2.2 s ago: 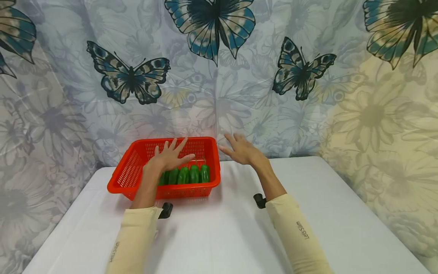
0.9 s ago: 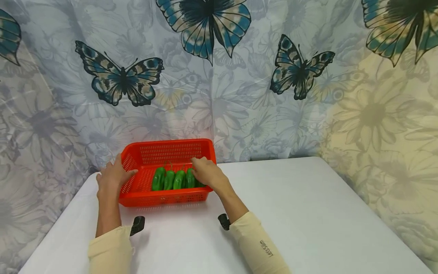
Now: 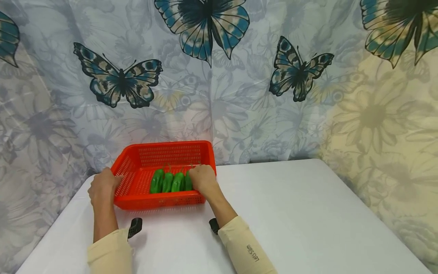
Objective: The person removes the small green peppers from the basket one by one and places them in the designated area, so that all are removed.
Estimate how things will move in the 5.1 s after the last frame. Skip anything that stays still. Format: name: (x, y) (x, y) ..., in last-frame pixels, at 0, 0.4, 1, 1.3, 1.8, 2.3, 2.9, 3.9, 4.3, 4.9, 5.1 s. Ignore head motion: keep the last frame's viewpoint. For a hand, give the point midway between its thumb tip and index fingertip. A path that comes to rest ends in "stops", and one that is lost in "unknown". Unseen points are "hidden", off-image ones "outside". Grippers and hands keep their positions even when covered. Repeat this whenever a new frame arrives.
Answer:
green pepper: hidden hidden hidden hidden hidden hidden hidden (191, 176) (189, 169) (198, 153) (204, 150)
right hand: (204, 182) (203, 183) (204, 183) (204, 185) (202, 182) (200, 182) (196, 181) (189, 170) (190, 163) (200, 152) (208, 147)

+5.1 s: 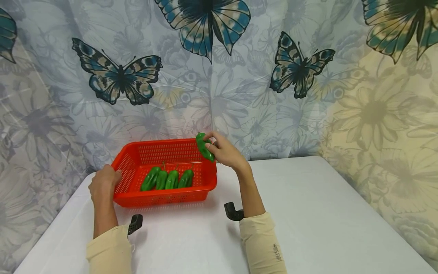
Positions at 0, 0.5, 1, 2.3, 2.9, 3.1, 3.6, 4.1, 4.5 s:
green pepper: (205, 147) (221, 147) (235, 162) (233, 179) stops
right hand: (209, 144) (229, 144) (242, 159) (243, 177) (241, 173) (237, 167) (222, 159) (197, 159) (186, 178)

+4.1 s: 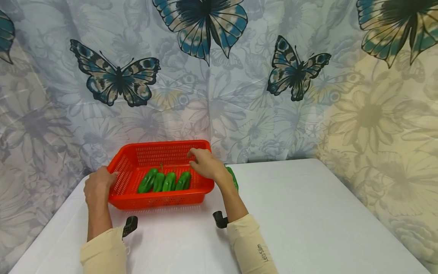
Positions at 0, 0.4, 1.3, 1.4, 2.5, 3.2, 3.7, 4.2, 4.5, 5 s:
green pepper: (183, 181) (183, 181) (181, 185) (182, 184) hidden (185, 164) (190, 155) (202, 147) (207, 145) (222, 145)
right hand: (195, 161) (183, 180) (185, 188) (187, 188) (190, 184) (198, 170) (205, 156) (217, 150) (220, 148) (235, 149)

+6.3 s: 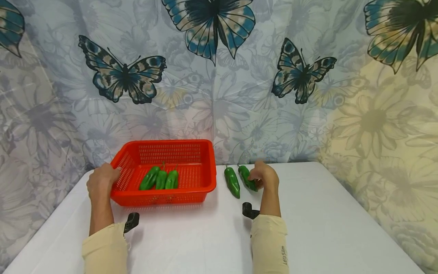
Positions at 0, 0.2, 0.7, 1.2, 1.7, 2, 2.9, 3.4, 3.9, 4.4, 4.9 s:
right hand: (258, 176) (255, 179) (253, 182) (252, 182) (253, 181) (252, 175) (224, 153) (187, 164) (178, 175) (180, 188) (184, 189)

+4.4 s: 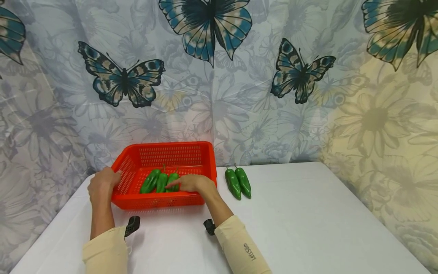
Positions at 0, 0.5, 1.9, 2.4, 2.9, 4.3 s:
green pepper: (173, 181) (179, 179) (186, 163) (211, 153) (240, 155) (252, 180)
right hand: (181, 190) (185, 191) (195, 168) (221, 157) (250, 156) (266, 178)

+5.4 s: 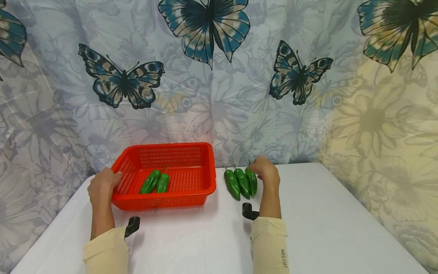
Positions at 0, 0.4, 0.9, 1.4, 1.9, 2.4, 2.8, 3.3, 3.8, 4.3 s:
green pepper: (163, 183) (163, 183) (163, 183) (163, 183) (163, 182) (163, 182) (169, 180) (173, 175) (193, 159) (228, 152)
right hand: (258, 170) (234, 154) (186, 161) (166, 178) (163, 190) (164, 193) (175, 190) (178, 178) (201, 161) (237, 152)

